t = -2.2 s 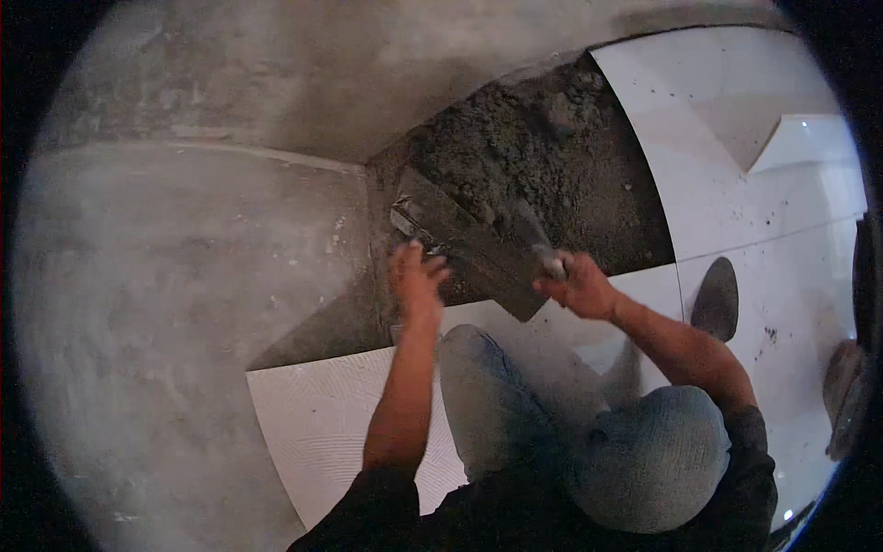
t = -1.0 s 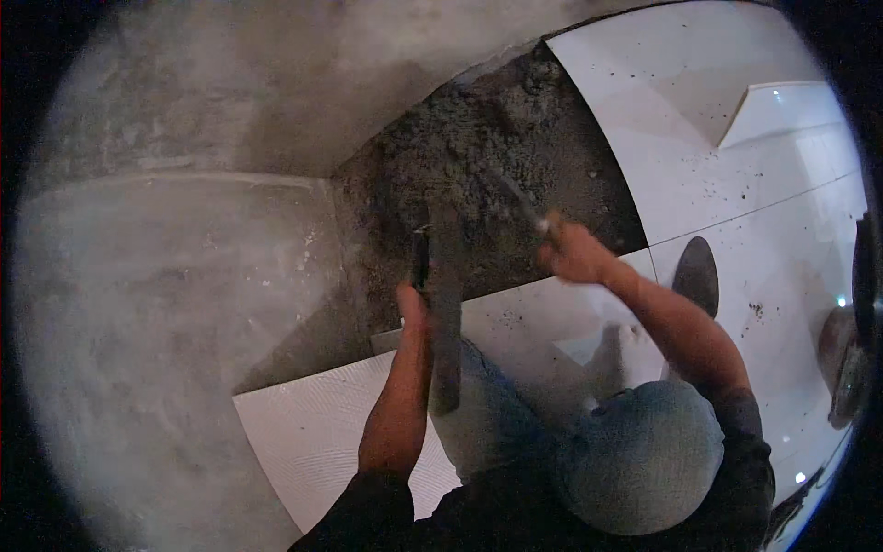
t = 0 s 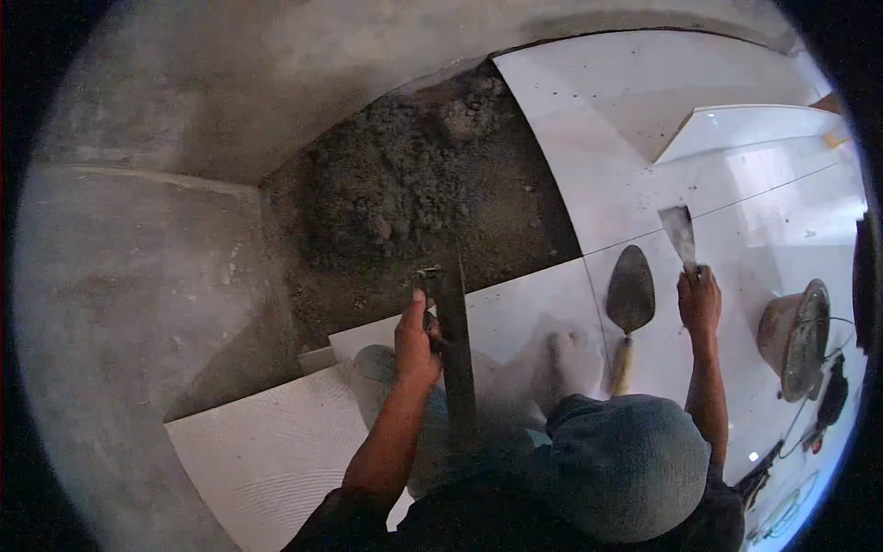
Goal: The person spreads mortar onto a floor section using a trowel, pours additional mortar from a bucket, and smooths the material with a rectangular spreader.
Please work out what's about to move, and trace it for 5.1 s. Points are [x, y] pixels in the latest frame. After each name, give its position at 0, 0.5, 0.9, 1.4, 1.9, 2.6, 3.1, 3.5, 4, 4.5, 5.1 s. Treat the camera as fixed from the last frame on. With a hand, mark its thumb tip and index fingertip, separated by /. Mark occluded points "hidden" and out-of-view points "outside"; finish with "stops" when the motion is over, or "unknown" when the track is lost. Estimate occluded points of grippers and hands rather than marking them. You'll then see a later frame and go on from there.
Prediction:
rectangular mortar spreader: [454, 345] [479, 316] [517, 315] [484, 263] [426, 216] [375, 178] [448, 148] [466, 157] [475, 132] [508, 122] [518, 172]
narrow metal putty knife: [686, 251] [698, 289] stops
pointed trowel with wooden handle: [631, 294] [631, 294] [682, 340] stops
left hand: [415, 297]/[424, 305] [466, 306]/[457, 299] [534, 350]/[522, 325] [543, 319]/[540, 291] [379, 329]/[361, 318] [411, 349]/[386, 333] [412, 344]/[388, 328] [416, 346]/[392, 330] [412, 351]/[386, 334] unknown
right hand: [686, 275]/[695, 273] [640, 345]/[663, 336] [671, 353]/[691, 346] [525, 360]/[504, 276] [424, 264]/[438, 242] [349, 203]/[378, 198] [415, 167]/[446, 163] [431, 165]/[465, 169] [461, 154]/[493, 141] [492, 122]/[519, 129] [505, 167]/[532, 169]

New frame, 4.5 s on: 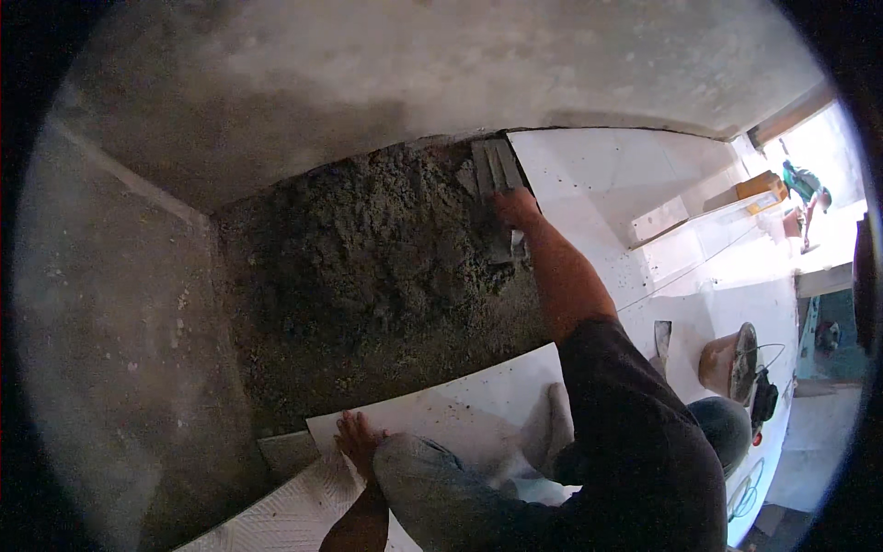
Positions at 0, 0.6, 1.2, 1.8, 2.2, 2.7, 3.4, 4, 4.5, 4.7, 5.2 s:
rectangular mortar spreader: [501, 196] [515, 249] [465, 248] [501, 238] [496, 216] [514, 230] [443, 320] [330, 267] [365, 369] [388, 383] [406, 353]
right hand: [492, 195]/[510, 205] [513, 245]/[531, 248] [472, 243]/[488, 248] [509, 230]/[526, 241] [502, 199]/[517, 216] [525, 216]/[530, 227] [459, 316]/[467, 301] [321, 252]/[344, 240] [362, 368]/[376, 340] [398, 376]/[409, 348] [431, 366]/[430, 336]

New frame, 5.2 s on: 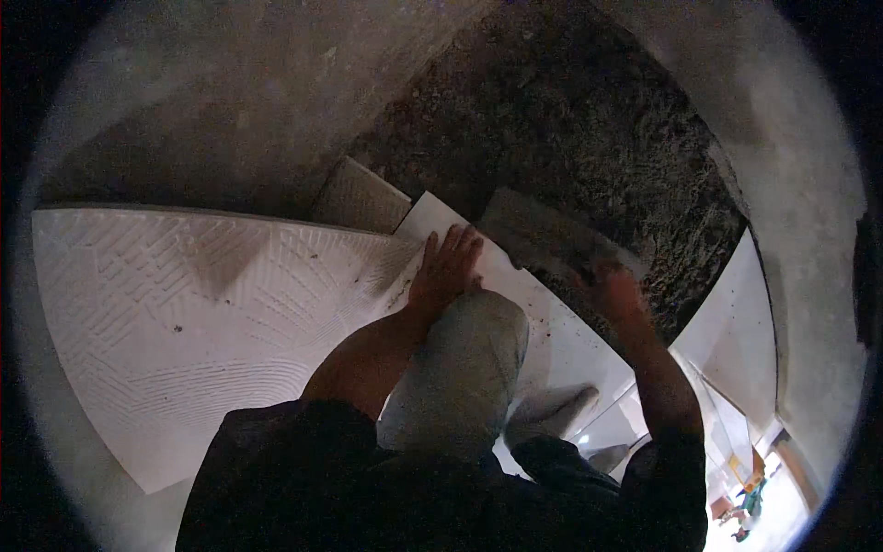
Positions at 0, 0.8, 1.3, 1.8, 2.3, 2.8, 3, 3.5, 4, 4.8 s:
rectangular mortar spreader: [563, 246] [540, 164] [547, 156] [585, 157] [643, 158] [609, 200] [641, 162] [561, 162] [566, 182] [537, 213]
right hand: [572, 279]/[590, 258] [547, 195]/[573, 193] [574, 184]/[585, 167] [582, 183]/[601, 186] [629, 178]/[643, 175] [596, 216]/[621, 213] [623, 197]/[645, 188] [563, 191]/[583, 181] [565, 216]/[589, 216] [536, 241]/[558, 231]

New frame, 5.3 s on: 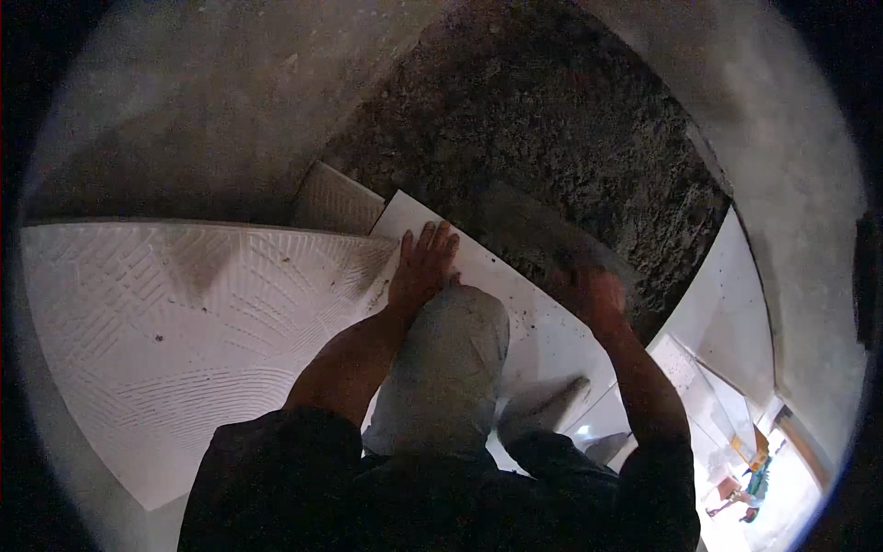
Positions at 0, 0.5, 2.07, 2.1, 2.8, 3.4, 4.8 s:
rectangular mortar spreader: [559, 251] [563, 255] [629, 244] [623, 231] [623, 250] [598, 299] [599, 205]
left hand: [457, 274]/[452, 235] [452, 272]/[449, 234] [449, 270]/[444, 232] [448, 270]/[442, 231] [447, 268]/[442, 230] [447, 267]/[444, 231] [437, 267]/[431, 226]
right hand: [560, 275]/[579, 259] [563, 281]/[579, 263] [619, 284]/[637, 272] [617, 274]/[636, 264] [610, 284]/[629, 278] [605, 325]/[618, 305] [582, 207]/[588, 218]

